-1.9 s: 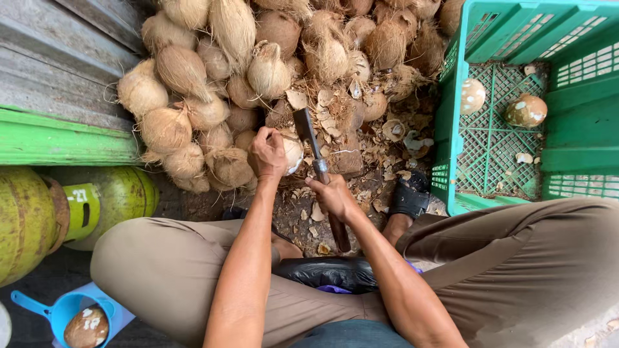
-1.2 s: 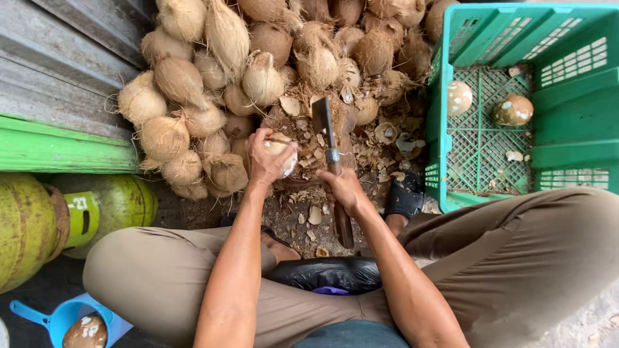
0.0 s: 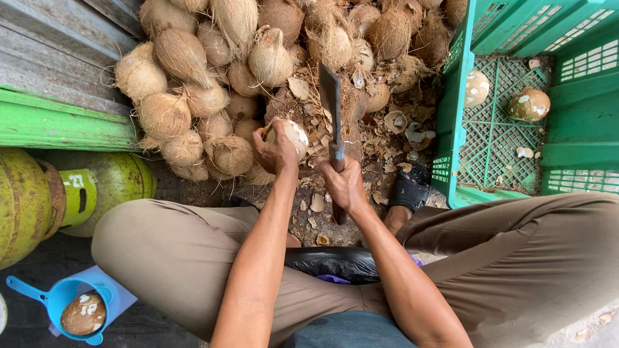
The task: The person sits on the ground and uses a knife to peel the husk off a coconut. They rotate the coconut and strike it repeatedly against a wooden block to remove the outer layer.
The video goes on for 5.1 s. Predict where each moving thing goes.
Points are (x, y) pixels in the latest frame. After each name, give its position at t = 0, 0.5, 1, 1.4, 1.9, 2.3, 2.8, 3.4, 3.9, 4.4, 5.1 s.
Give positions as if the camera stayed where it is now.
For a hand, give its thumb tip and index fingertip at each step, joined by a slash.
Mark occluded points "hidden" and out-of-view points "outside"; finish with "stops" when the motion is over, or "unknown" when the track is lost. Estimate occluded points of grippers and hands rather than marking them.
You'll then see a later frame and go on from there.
cleaver with wooden handle: (337, 150) (335, 150) (326, 156) (335, 154) (323, 163) (337, 154) (330, 163) (339, 148) (333, 160) (334, 156) (340, 148)
left hand: (275, 122)/(265, 132) (266, 121)/(262, 136) (265, 119)/(263, 135) (269, 118)/(271, 134) (274, 126)/(273, 136) (291, 125)/(272, 129) (286, 120)/(284, 131) (283, 125)/(280, 134) (288, 120)/(277, 127) (276, 122)/(274, 136) (284, 129)/(275, 132)

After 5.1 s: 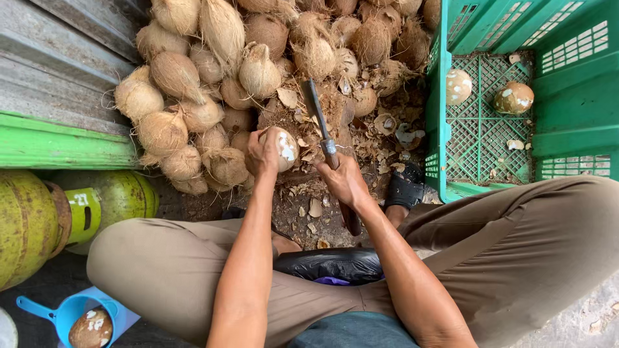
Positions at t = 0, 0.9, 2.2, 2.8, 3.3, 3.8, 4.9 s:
cleaver with wooden handle: (329, 149) (313, 166) (308, 171) (334, 151) (324, 154) (321, 156) (327, 150)
left hand: (274, 134)/(266, 138) (267, 131)/(259, 139) (254, 131)/(255, 148) (277, 126)/(261, 133) (272, 130)/(266, 133) (270, 126)/(272, 135) (272, 126)/(270, 136)
right hand: (319, 163)/(327, 174) (307, 187)/(314, 194) (304, 180)/(310, 191) (322, 165)/(334, 175) (316, 166)/(324, 177) stops

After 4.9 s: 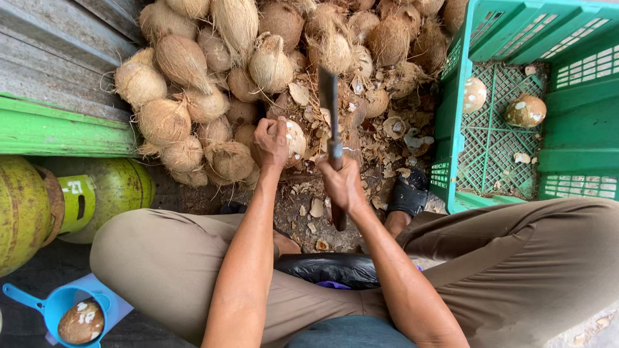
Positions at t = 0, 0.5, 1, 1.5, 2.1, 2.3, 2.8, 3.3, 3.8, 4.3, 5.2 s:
cleaver with wooden handle: (335, 148) (321, 162) (339, 145) (338, 148) (323, 165) (347, 147) (311, 167) (319, 168) (335, 149) (323, 160) (320, 163)
left hand: (279, 119)/(276, 130) (271, 118)/(270, 129) (275, 122)/(273, 132) (273, 121)/(270, 133) (303, 135)/(276, 128) (286, 128)/(275, 135) (268, 126)/(270, 136) (272, 127)/(268, 132) (277, 130)/(270, 131) (275, 126)/(275, 132) (274, 123)/(276, 125)
right hand: (320, 163)/(325, 176) (315, 175)/(314, 184) (322, 159)/(325, 171) (318, 161)/(323, 172) (310, 173)/(320, 184) (325, 155)/(331, 173) (305, 181)/(315, 192) (314, 184)/(319, 192) (323, 165)/(331, 175) (314, 173)/(319, 183) (311, 175)/(320, 184)

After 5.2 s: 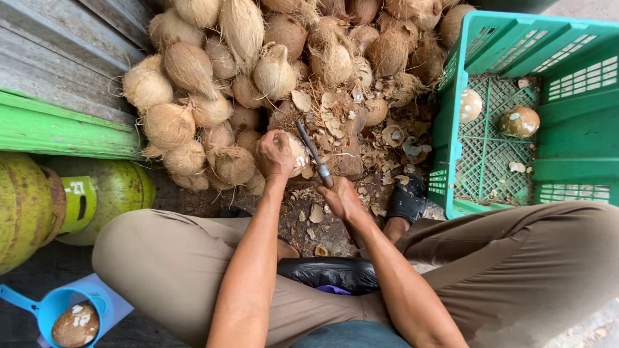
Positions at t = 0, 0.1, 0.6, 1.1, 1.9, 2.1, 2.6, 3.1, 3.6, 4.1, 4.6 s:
cleaver with wooden handle: (323, 171) (322, 169) (326, 171) (316, 179) (312, 178) (322, 167) (318, 173) (318, 177) (340, 158) (321, 173) (330, 165)
left hand: (278, 131)/(280, 134) (278, 134)/(280, 136) (282, 129)/(271, 121) (282, 125)/(258, 124) (275, 130)/(261, 130) (279, 129)/(261, 127) (282, 128)/(267, 124) (281, 125)/(264, 127) (297, 149)/(274, 139) (277, 133)/(274, 133) (277, 136)/(275, 140)
right hand: (314, 183)/(322, 192) (314, 185)/(321, 194) (315, 184)/(324, 193) (313, 188)/(319, 199) (309, 182)/(318, 195) (318, 183)/(320, 190) (312, 188)/(319, 195) (312, 195)/(317, 199) (326, 173)/(334, 183) (316, 184)/(321, 193) (324, 180)/(331, 194)

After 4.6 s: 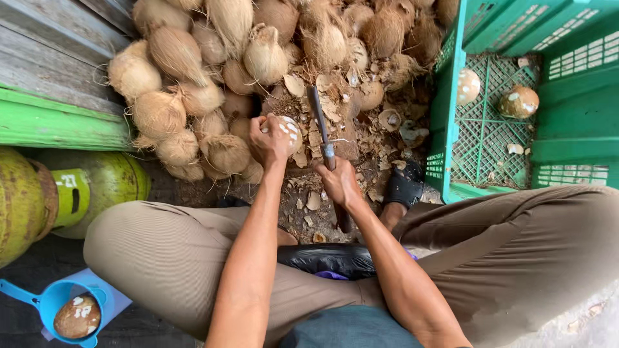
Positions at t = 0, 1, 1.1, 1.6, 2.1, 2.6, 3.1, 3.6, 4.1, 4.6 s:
cleaver with wooden handle: (328, 152) (329, 153) (315, 162) (320, 155) (312, 162) (321, 154) (320, 161) (313, 161) (315, 161) (310, 152)
peeled coconut with white patches: (280, 136) (281, 140) (278, 140) (277, 141) (277, 143) (273, 142) (273, 139) (457, 147) (474, 179) (490, 116)
round brown fibrous coconut: (226, 155) (226, 155) (226, 155) (226, 155) (226, 155) (226, 155) (226, 155) (226, 155) (226, 155) (237, 145)
left hand: (273, 123)/(271, 128) (268, 117)/(269, 126) (267, 119)/(268, 126) (268, 119)/(268, 127) (263, 117)/(265, 125) (263, 121)/(264, 128) (255, 127)/(260, 119) (477, 156)/(462, 111) (479, 199)/(502, 167) (226, 122)/(185, 142)
right hand: (322, 168)/(330, 181) (316, 162)/(319, 173) (314, 181)/(322, 191) (310, 170)/(314, 181) (307, 171)/(312, 182) (315, 171)/(321, 179) (317, 176)/(326, 183) (315, 178)/(322, 180) (316, 178)/(321, 183) (301, 167)/(314, 179)

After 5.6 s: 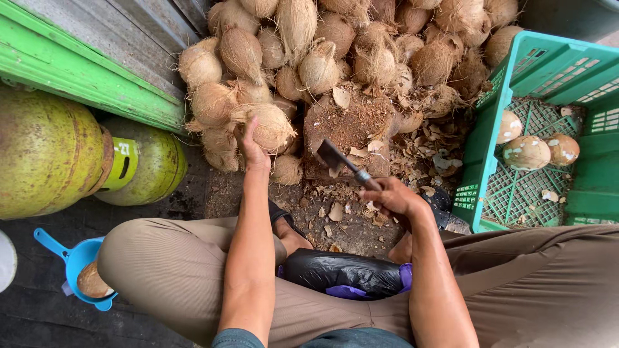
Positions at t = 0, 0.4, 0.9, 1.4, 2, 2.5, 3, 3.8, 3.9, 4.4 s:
cleaver with wooden handle: (363, 178) (430, 142) (357, 165) (414, 142) (418, 145) (422, 140) (387, 163) (412, 152) (363, 171) (359, 168)
round brown fibrous coconut: (268, 129) (261, 154) (274, 145) stops
pale coconut with pointed husk tuft: (318, 70) (318, 70) (318, 70) (312, 67) (310, 74) (339, 146) (332, 140) (333, 138) (329, 140) (325, 136)
left hand: (258, 118)/(236, 119) (277, 145)/(233, 141) (319, 97)/(276, 86) (336, 73)/(285, 56) (328, 78)/(272, 44) (356, 160)/(331, 109) (331, 117)/(321, 123) (332, 119)/(311, 111) (331, 119)/(310, 110) (319, 115)/(302, 113)
right hand: (361, 198)/(369, 199) (407, 147)/(412, 157) (347, 177)/(356, 189) (397, 155)/(403, 166) (404, 161)/(407, 172) (404, 151)/(404, 160) (369, 171)/(370, 181) (390, 154)/(386, 176) (353, 173)/(354, 182) (349, 184)/(349, 193)

